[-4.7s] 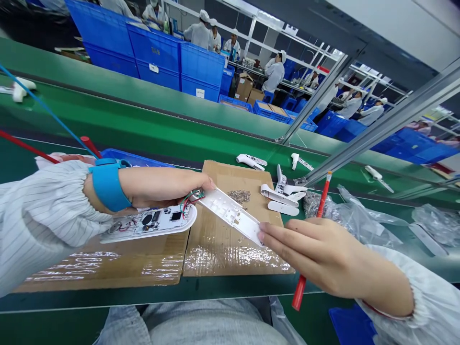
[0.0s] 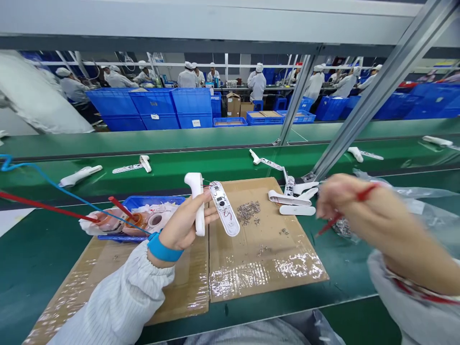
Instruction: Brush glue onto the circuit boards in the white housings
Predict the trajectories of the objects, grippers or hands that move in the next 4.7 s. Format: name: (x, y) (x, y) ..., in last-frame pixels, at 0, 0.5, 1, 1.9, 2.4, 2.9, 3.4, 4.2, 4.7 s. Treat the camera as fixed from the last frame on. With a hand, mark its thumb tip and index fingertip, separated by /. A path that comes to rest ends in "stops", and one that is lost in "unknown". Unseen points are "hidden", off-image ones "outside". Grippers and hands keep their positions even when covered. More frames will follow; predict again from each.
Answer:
red glue brush: (346, 210) (244, 218) (255, 205) (260, 199) (250, 212) (277, 205) (270, 225) (273, 215) (278, 223)
white housing with circuit board: (214, 204) (206, 207) (211, 202) (209, 201) (210, 202) (218, 198) (230, 192) (230, 195) (232, 196)
left hand: (215, 190)/(217, 187) (205, 193)/(207, 189) (209, 193)/(212, 186) (206, 192)/(207, 186) (207, 193)/(209, 187) (211, 192)/(214, 183) (227, 194)/(229, 178) (229, 197)/(227, 183) (228, 199)/(224, 179)
right hand: (333, 185)/(329, 209) (247, 222)/(251, 222) (256, 215)/(255, 218) (257, 204)/(259, 205) (251, 221)/(256, 218) (258, 207)/(253, 204) (242, 221)/(245, 223) (247, 216)/(240, 218) (250, 222)/(245, 227)

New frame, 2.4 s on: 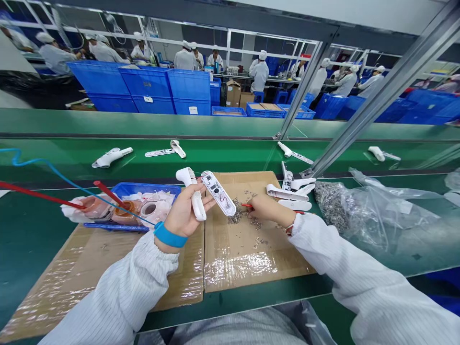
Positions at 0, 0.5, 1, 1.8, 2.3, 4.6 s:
red glue brush: (247, 205) (277, 200) (274, 220) (278, 209) (283, 218) hidden
white housing with circuit board: (208, 193) (218, 189) (232, 183) (232, 187) (235, 188) hidden
left hand: (206, 184)/(208, 177) (211, 183)/(214, 173) (229, 186)/(231, 168) (231, 189)/(230, 174) (230, 191)/(227, 169) (234, 133)/(223, 119)
right hand: (247, 214)/(253, 211) (258, 201)/(253, 197) (244, 214)/(247, 217) (250, 209)/(242, 211) (253, 216)/(248, 220) unknown

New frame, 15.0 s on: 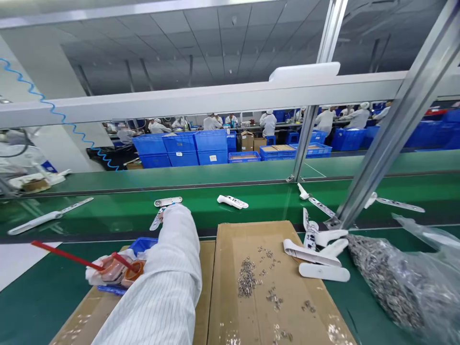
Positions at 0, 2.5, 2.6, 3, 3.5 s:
red glue brush: hidden hidden outside hidden (397, 294)
white housing with circuit board: hidden (210, 296) (213, 298) (215, 298) (193, 290)

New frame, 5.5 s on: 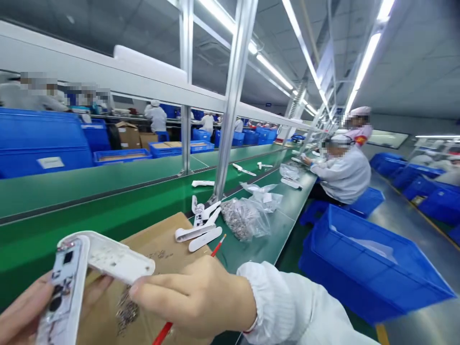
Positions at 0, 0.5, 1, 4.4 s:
red glue brush: (190, 292) (321, 271) (324, 275) (238, 290)
white housing with circuit board: hidden (129, 224) (146, 208) (146, 208)
white housing with circuit board: (198, 236) (198, 236) (203, 236) (140, 331)
right hand: (163, 301)/(136, 295) (293, 260)/(287, 260) (295, 264)/(291, 262) (252, 295)/(249, 291)

